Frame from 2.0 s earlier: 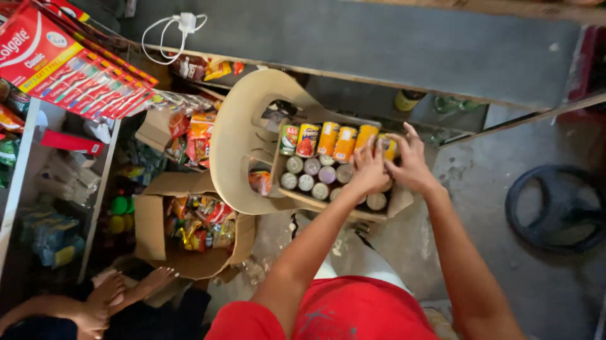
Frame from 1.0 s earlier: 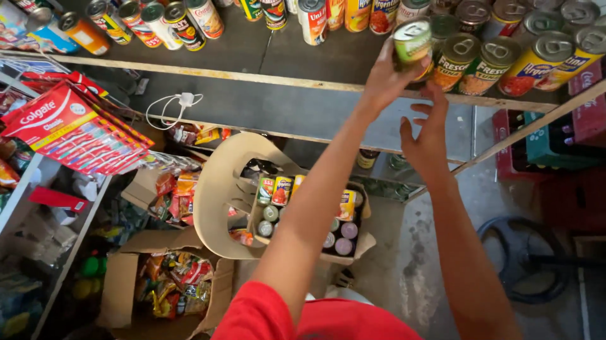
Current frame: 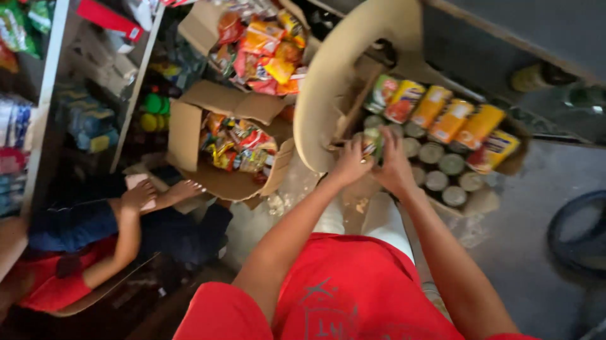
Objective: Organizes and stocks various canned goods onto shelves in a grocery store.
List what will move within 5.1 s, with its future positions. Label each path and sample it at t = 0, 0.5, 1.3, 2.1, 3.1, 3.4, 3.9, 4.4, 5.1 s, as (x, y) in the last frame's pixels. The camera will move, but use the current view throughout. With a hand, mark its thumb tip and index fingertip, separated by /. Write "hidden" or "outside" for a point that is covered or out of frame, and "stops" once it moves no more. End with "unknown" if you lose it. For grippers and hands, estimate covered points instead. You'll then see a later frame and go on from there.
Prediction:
light green Fresca can: (371, 144) (358, 128) (353, 124) (361, 134) stops
green and orange Fresca can: hidden hidden hidden hidden outside outside outside (404, 167) (381, 151)
left hand: (374, 159)/(363, 134) (354, 165)/(351, 131) (350, 170)/(357, 140) (347, 163)/(349, 136) outside outside outside (393, 179)/(385, 145) (361, 178)/(364, 147)
right hand: (371, 167)/(382, 128) (349, 143)/(372, 113) (350, 140)/(370, 120) (355, 170)/(372, 145) outside outside outside (393, 188)/(419, 152) (368, 168)/(385, 145)

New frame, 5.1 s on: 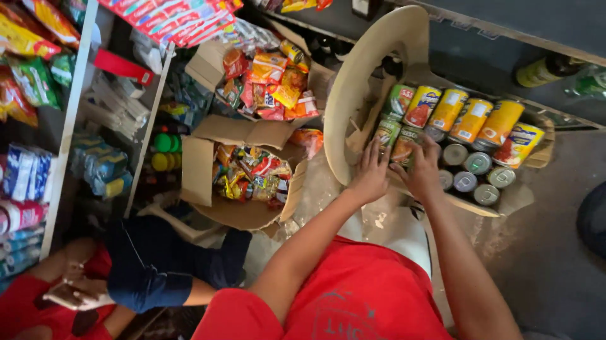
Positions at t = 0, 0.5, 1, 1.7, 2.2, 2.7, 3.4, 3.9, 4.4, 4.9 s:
green Fresca can: hidden hidden outside outside (440, 165) (434, 147) (438, 153) stops
yellow Argentina can: hidden hidden hidden hidden hidden hidden hidden hidden outside (462, 182)
left hand: (386, 177)/(386, 145) (533, 119)/(563, 70) outside outside (390, 179)/(408, 157) (393, 178)/(411, 151) outside unknown
right hand: (393, 166)/(410, 141) (549, 114)/(577, 80) outside outside (430, 187)/(457, 145) (429, 172)/(442, 146) outside outside outside (450, 205)/(482, 163)

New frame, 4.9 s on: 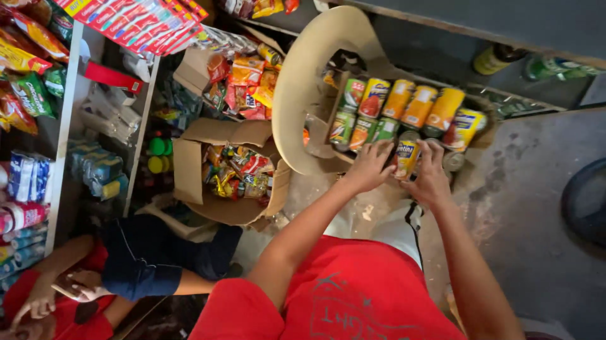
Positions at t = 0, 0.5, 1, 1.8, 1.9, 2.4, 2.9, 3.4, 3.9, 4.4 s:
yellow Argentina can: (405, 158) (403, 145) (410, 123) (410, 123) (410, 123) (410, 123) (410, 123) hidden hidden hidden
left hand: (394, 169)/(392, 141) (383, 172)/(391, 143) outside unknown
right hand: (399, 180)/(418, 139) (400, 160)/(410, 135) outside outside unknown

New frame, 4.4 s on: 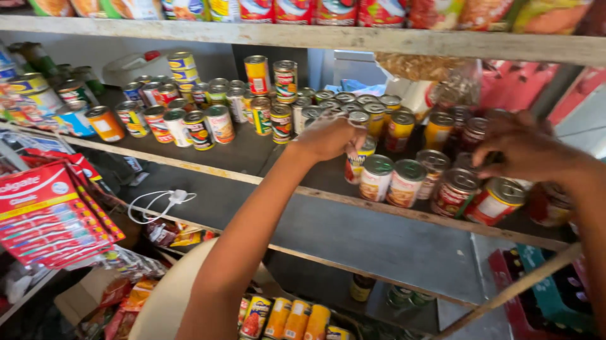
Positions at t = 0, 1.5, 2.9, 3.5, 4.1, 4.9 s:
yellow Argentina can: (358, 160) (338, 178) stops
red and white Uni-Pak can: hidden (313, 148) (301, 168) stops
orange-red Uni-Pak can: (335, 129) (335, 129) (306, 139) (319, 176) stops
black Family's sardine can: (281, 124) (281, 124) hidden (279, 133) (291, 136) (285, 156)
left hand: (354, 150)/(354, 148) (317, 143)/(315, 131) (301, 131)/(301, 130) (287, 132)/(282, 122) (285, 128)/(285, 125) (273, 140)/(277, 122)
right hand: (486, 175)/(481, 161) (381, 135)/(383, 131) (354, 127)/(353, 119) (368, 135)/(369, 137) (336, 138)/(335, 133) (282, 95)/(291, 77)

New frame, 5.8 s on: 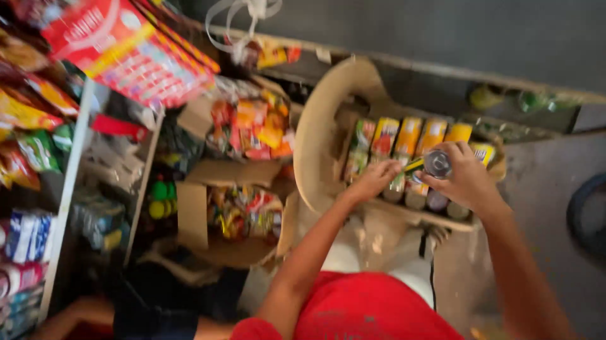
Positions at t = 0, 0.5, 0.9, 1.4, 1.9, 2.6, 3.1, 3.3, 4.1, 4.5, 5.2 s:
red and white Uni-Pak can: outside outside outside outside outside (474, 186) (466, 199) (465, 197) (464, 194) (466, 187) (474, 201)
green and red Young's Town can: (434, 164) (447, 187) (436, 174) (443, 183) stops
left hand: (400, 168)/(399, 162) (420, 212)/(433, 182) (405, 205)/(429, 183) (456, 94)/(458, 39) (456, 35)/outside (464, 172)/(479, 178) (469, 217)/(458, 173) (466, 214)/(457, 172) (463, 211)/(453, 170) (455, 201)/(453, 168) (460, 195)/(455, 160)
right hand: (419, 177)/(435, 150) (441, 182)/(461, 167) (443, 183)/(440, 175) (472, 36)/(475, 12) outside (480, 222)/(496, 168) (463, 216)/(494, 181) (461, 212)/(487, 181) (467, 159)/(498, 123) (463, 204)/(480, 178) (484, 203)/(503, 167)

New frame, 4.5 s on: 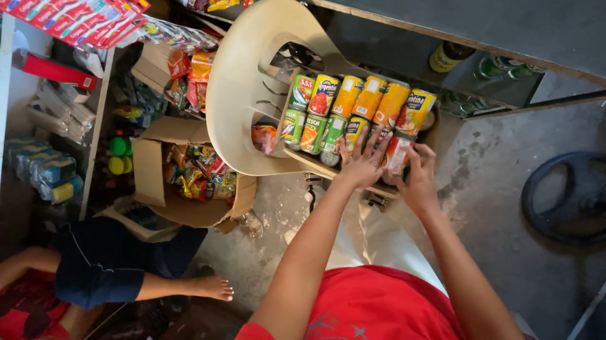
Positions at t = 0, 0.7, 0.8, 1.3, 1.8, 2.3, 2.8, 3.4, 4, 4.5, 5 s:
white Century tuna can: outside outside outside outside outside outside outside outside outside (349, 118) (329, 112)
red and white Uni-Pak can: (397, 155) (393, 172) stops
black Family's sardine can: outside outside outside outside outside (343, 117) (331, 117) (317, 136) (317, 136) (325, 128) (331, 122)
left hand: (389, 169)/(389, 134) (390, 163)/(387, 126) (385, 142)/(384, 107) outside (329, 11)/outside (321, 157)/(319, 122) (324, 156)/(320, 120) (547, 26)/outside outside (364, 136)/(338, 92) (331, 133)/(312, 97)
right hand: (391, 172)/(406, 145) (397, 171)/(412, 134) (393, 150)/(411, 113) outside outside (320, 121)/(350, 101) (332, 123)/(353, 95) outside outside (359, 156)/(356, 108) (333, 147)/(350, 102)

